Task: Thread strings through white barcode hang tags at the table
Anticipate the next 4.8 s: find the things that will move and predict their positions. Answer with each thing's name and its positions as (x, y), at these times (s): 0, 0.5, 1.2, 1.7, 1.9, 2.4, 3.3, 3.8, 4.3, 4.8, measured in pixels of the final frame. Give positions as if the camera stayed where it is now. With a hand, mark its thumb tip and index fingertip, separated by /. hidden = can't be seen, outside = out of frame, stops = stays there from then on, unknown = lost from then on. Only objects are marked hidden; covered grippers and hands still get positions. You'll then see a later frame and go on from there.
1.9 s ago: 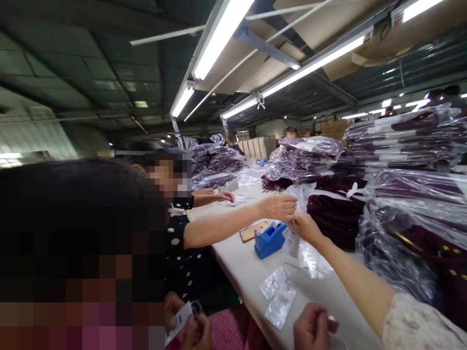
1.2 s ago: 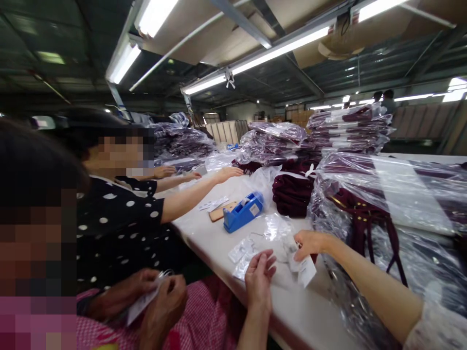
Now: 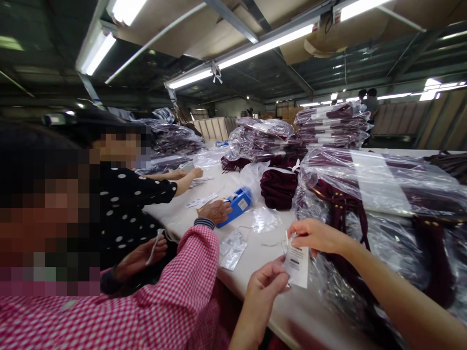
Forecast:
white barcode hang tag: (296, 263) (289, 262) (283, 277) (293, 249) (294, 241) (288, 246) (286, 253) (283, 254) (283, 260) (279, 269)
small clear plastic sleeve: (285, 272) (291, 292) (283, 307) (281, 308) (281, 319) (285, 319) (280, 311) (280, 318) stops
left hand: (289, 275)/(287, 282) (294, 277)/(289, 286) (288, 288)/(285, 298) (282, 292)/(283, 296) (286, 297)/(283, 300) (290, 297)/(289, 300) (285, 290)/(282, 297) (283, 290)/(282, 297) (280, 288)/(282, 293) (277, 280)/(283, 285)
right hand: (294, 245)/(289, 243) (288, 241)/(288, 231) (287, 258)/(281, 250) (298, 241)/(300, 241) (299, 238)/(301, 239) (292, 243)/(293, 249) (292, 244)/(294, 251) (289, 245)/(293, 252) (290, 248)/(294, 258) (282, 257)/(286, 265)

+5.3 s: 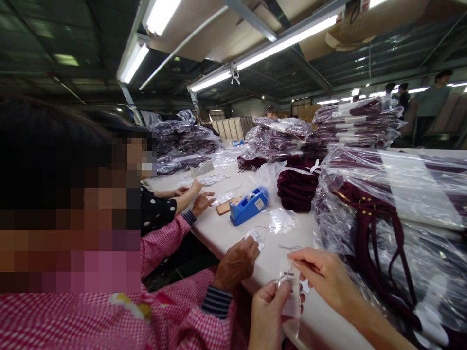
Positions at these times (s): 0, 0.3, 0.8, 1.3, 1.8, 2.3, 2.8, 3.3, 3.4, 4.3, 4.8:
white barcode hang tag: (290, 287) (285, 299) (264, 293) (249, 288) (255, 290) (261, 290) (267, 289) (264, 261) stops
white barcode hang tag: (304, 268) (304, 268) (304, 268) (304, 268) (304, 268) (304, 268) (304, 268) (304, 268) (304, 268) (304, 265) (297, 255)
small clear plastic sleeve: (292, 309) (284, 312) (263, 304) (248, 294) (255, 298) (261, 296) (267, 294) (263, 265) stops
left hand: (291, 281)/(296, 287) (287, 281)/(290, 286) (270, 273)/(275, 276) (257, 271)/(256, 259) (261, 274)/(259, 264) (262, 272)/(258, 259) (265, 267)/(259, 255) (255, 270)/(247, 255) (259, 272)/(255, 257) (298, 287)/(297, 270) (285, 276)/(272, 253)
right hand: (298, 264)/(288, 263) (294, 279)/(285, 283) (275, 267)/(271, 277) (262, 268)/(260, 249) (262, 262)/(262, 268) (269, 266)/(267, 266) (273, 260)/(272, 261) (274, 244)/(273, 242) (277, 242)/(275, 239) (303, 264)/(304, 247) (303, 254)/(304, 256)

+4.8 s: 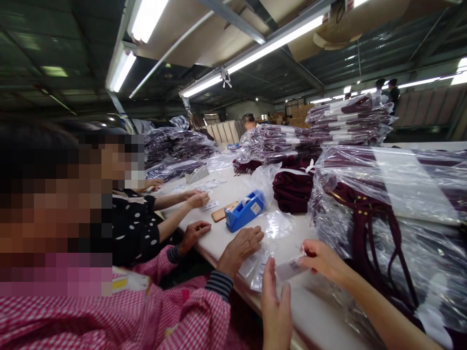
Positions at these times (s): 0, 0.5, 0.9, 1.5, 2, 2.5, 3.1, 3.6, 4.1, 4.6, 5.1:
white barcode hang tag: (290, 268) (293, 269) (299, 271) (306, 242) (305, 240) (311, 236) (302, 278) (305, 254) (302, 264) (311, 268) (319, 268)
small clear plastic sleeve: hidden hidden hidden (275, 219) (277, 222) (273, 225) (290, 281) (285, 302) (284, 314) (287, 319) (297, 322)
left hand: (283, 285)/(270, 261) (288, 284)/(285, 261) (289, 283)/(299, 271) (283, 226)/(279, 223) (275, 222)/(272, 224) (270, 229)/(274, 235) (289, 289)/(286, 286) (283, 294)/(284, 298) (282, 305)/(279, 316) (286, 313)/(283, 317) (295, 313)/(297, 322)
right hand: (301, 260)/(302, 262) (305, 271)/(298, 270) (310, 269)/(305, 277) (310, 246)/(307, 251) (310, 246)/(307, 251) (312, 243)/(308, 242) (302, 275)/(296, 271) (311, 261)/(308, 265) (315, 268)/(309, 273) (321, 266)/(321, 277) (329, 263)/(342, 279)

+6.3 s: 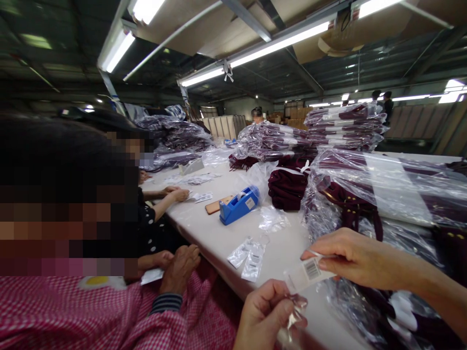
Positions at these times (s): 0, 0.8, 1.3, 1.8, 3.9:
white barcode hang tag: (310, 271) (309, 279) (306, 280) (313, 281) (316, 297)
small clear plastic sleeve: (293, 315) (290, 312) (291, 311) (292, 310) (301, 325)
left hand: (297, 303)/(295, 302) (288, 289)/(294, 291) unknown
right hand: (319, 265)/(310, 271) (312, 268)/(308, 280) (315, 263)/(301, 271) (317, 263)/(310, 274) (324, 280)/(309, 289)

